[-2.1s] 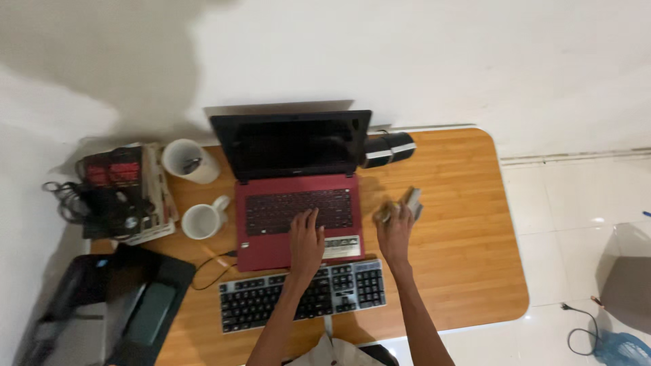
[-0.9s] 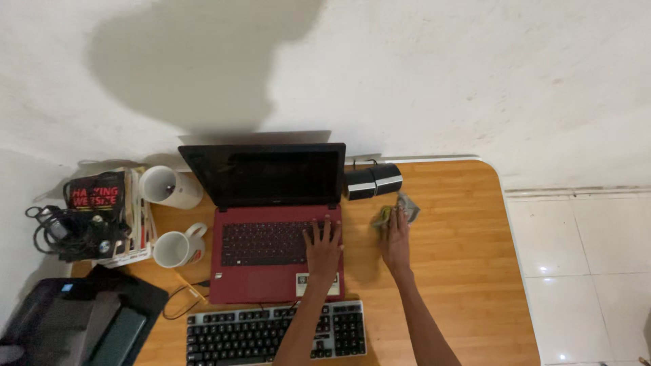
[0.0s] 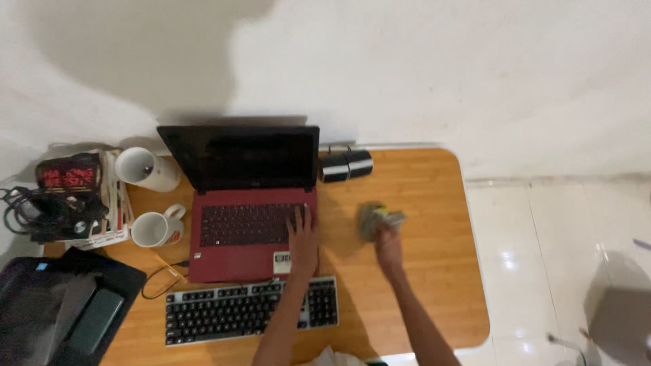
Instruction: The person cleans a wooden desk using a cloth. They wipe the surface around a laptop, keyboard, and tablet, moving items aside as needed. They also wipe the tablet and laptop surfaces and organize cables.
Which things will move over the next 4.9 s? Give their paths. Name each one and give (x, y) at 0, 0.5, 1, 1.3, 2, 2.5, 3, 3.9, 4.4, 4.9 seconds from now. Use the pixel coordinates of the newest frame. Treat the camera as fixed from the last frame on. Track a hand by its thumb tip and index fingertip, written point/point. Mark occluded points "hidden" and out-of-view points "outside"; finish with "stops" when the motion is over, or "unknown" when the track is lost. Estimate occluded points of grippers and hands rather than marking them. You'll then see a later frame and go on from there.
grey and yellow cloth: (377, 220) (350, 218) (336, 231) (344, 205) (349, 197) (399, 160) (430, 158) (404, 189) (361, 210) (384, 197)
left hand: (317, 240)/(316, 212) (328, 263)/(317, 240) (332, 269)/(320, 240) (335, 271)/(319, 242) (333, 259)/(319, 241) (365, 235)/(355, 213) (386, 232)/(374, 209) (362, 255)/(347, 231) (350, 259)/(330, 236) (350, 267)/(332, 239)
right hand: (381, 228)/(375, 223) (355, 235)/(350, 223) (354, 252)/(335, 242) (353, 217)/(345, 206) (360, 208)/(351, 197) (405, 167)/(399, 162) (431, 173)/(427, 161) (414, 204)/(407, 196) (373, 227)/(367, 211) (402, 212)/(394, 197)

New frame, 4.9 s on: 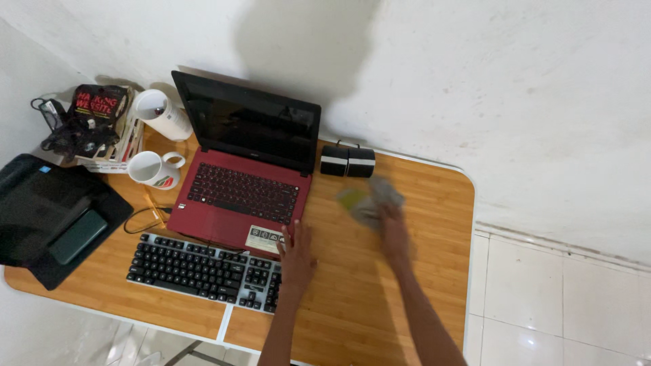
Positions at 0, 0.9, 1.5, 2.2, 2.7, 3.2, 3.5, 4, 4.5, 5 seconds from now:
grey and yellow cloth: (372, 202) (422, 220) (356, 241) (445, 256) (310, 249) (319, 247) (350, 264) (437, 293) (334, 297) (429, 309)
left hand: (316, 259)/(306, 225) (328, 267)/(327, 240) (334, 284)/(333, 257) (313, 291)/(309, 266) (305, 308)/(300, 278) (297, 311)/(300, 280) (296, 308)/(301, 281) (305, 330)/(307, 304) (308, 348)/(306, 320) (314, 349)/(305, 321)
right hand: (386, 223)/(381, 205) (425, 243)/(429, 228) (364, 268)/(357, 248) (444, 278)/(445, 257) (325, 280)/(310, 262) (331, 281)/(321, 257) (361, 294)/(359, 272) (429, 317)/(433, 296) (348, 324)/(343, 307) (427, 337)/(429, 316)

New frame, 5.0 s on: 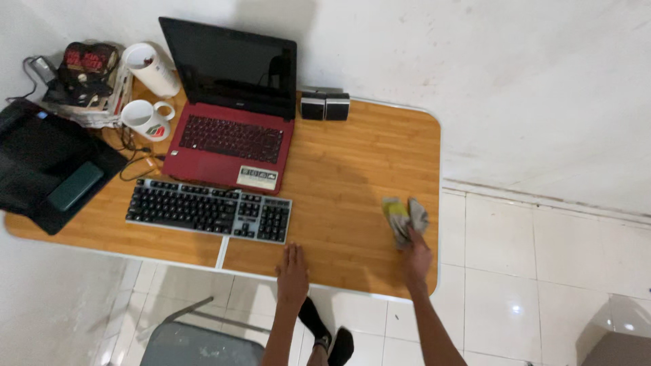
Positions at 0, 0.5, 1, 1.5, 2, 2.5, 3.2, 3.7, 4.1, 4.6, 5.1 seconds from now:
grey and yellow cloth: (405, 221) (333, 235) (394, 241) (328, 226) (429, 249) (340, 259) (384, 257) (355, 233) (324, 235) (311, 209) (298, 199)
left hand: (307, 270)/(297, 246) (307, 267)/(300, 246) (307, 269)/(299, 245) (306, 272)/(300, 247) (308, 269)/(298, 246) (307, 269)/(300, 245) (307, 269)/(298, 246) (277, 275)/(275, 255) (237, 271)/(240, 250) (239, 264)/(236, 247) (246, 261)/(235, 242)
right hand: (406, 245)/(406, 227) (352, 252)/(344, 243) (390, 265)/(392, 245) (343, 246)/(337, 225) (416, 267)/(423, 252) (343, 289)/(336, 272) (366, 283)/(369, 269) (348, 262)/(348, 245) (317, 271)/(321, 248) (326, 234)/(323, 219) (306, 236)/(296, 216)

